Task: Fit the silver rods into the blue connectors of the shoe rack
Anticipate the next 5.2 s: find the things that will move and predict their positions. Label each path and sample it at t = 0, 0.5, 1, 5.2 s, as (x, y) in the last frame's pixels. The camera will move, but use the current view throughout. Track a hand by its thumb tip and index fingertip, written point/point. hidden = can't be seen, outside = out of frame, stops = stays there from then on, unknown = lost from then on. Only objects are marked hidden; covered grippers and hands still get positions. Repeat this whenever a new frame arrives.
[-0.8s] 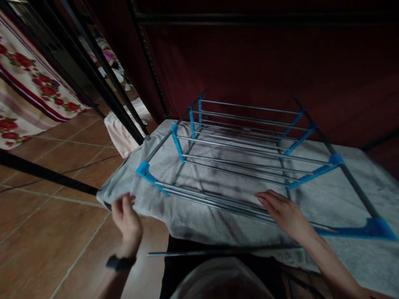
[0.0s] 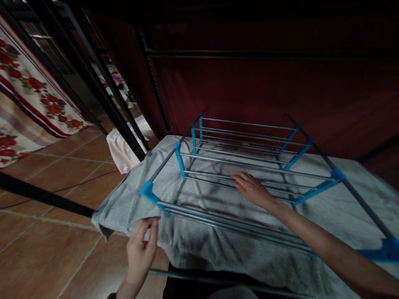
shoe rack with blue connectors: (242, 177) (242, 177) (242, 177) (232, 175)
left hand: (157, 224)/(159, 222) (181, 186)/(183, 184) (179, 165)/(175, 161) (186, 164)/(185, 165)
right hand: (236, 185)/(230, 180) (218, 175)/(216, 177) (216, 176)/(215, 177) (216, 172)/(215, 173)

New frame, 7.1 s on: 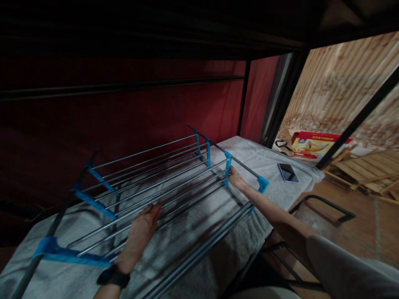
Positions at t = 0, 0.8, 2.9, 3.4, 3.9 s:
shoe rack with blue connectors: (167, 206) (167, 207) (178, 205) (175, 208) (171, 211)
silver rod: (166, 193) (166, 193) (166, 193) (167, 198) (162, 201)
right hand: (228, 177)/(222, 167) (229, 178)/(225, 168) (209, 190)/(203, 183) (141, 216)/(133, 216) (119, 222)/(122, 222)

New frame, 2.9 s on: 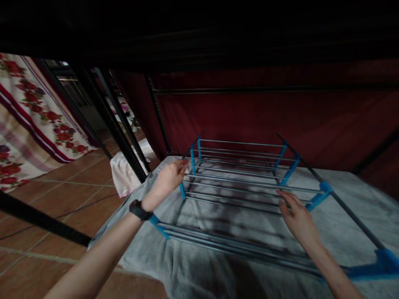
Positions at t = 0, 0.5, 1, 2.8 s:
silver rod: (249, 183) (242, 183) (238, 183) (239, 182)
right hand: (281, 204)/(277, 193) (218, 182)/(213, 179) (207, 178)/(206, 178) (239, 186)/(233, 175)

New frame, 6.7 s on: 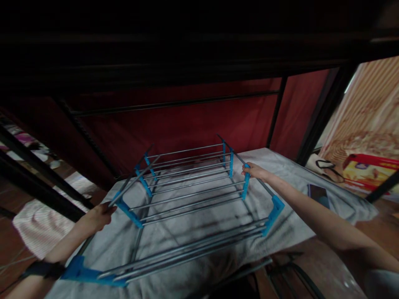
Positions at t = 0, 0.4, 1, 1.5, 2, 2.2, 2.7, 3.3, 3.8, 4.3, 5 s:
shoe rack with blue connectors: (192, 201) (192, 202) (195, 196) (193, 194) (193, 192) (193, 192) (194, 193) (189, 199) (197, 197) stops
silver rod: hidden hidden (178, 198) (178, 197) (180, 196) (180, 196) (182, 193) (180, 187) (192, 184) stops
right hand: (243, 169)/(243, 169) (240, 167)/(242, 169) (243, 162)/(244, 169) (244, 164)/(243, 169) (244, 164)/(243, 168) (245, 164)/(243, 168) (245, 165)/(242, 169) (245, 166)/(244, 165) (230, 181)/(226, 179) stops

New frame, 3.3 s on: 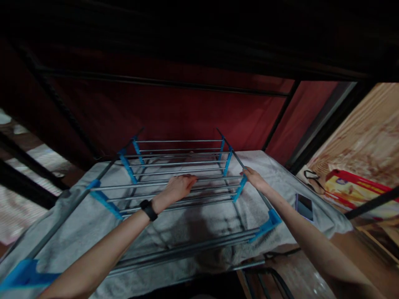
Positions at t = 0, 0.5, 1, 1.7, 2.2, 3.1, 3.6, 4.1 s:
shoe rack with blue connectors: (180, 195) (189, 194) (188, 193) stops
silver rod: (171, 183) (185, 181) stops
right hand: (244, 169)/(243, 168) (227, 183)/(222, 180) stops

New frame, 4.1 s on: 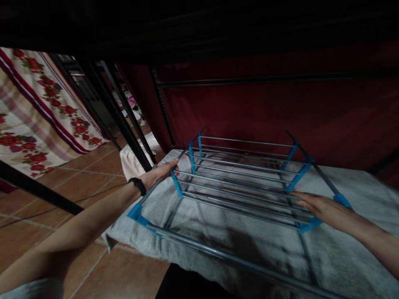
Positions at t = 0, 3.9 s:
shoe rack with blue connectors: (238, 194) (230, 199)
left hand: (180, 159)/(179, 167) (172, 204)/(172, 201)
right hand: (296, 203)/(287, 196) (286, 259)/(277, 246)

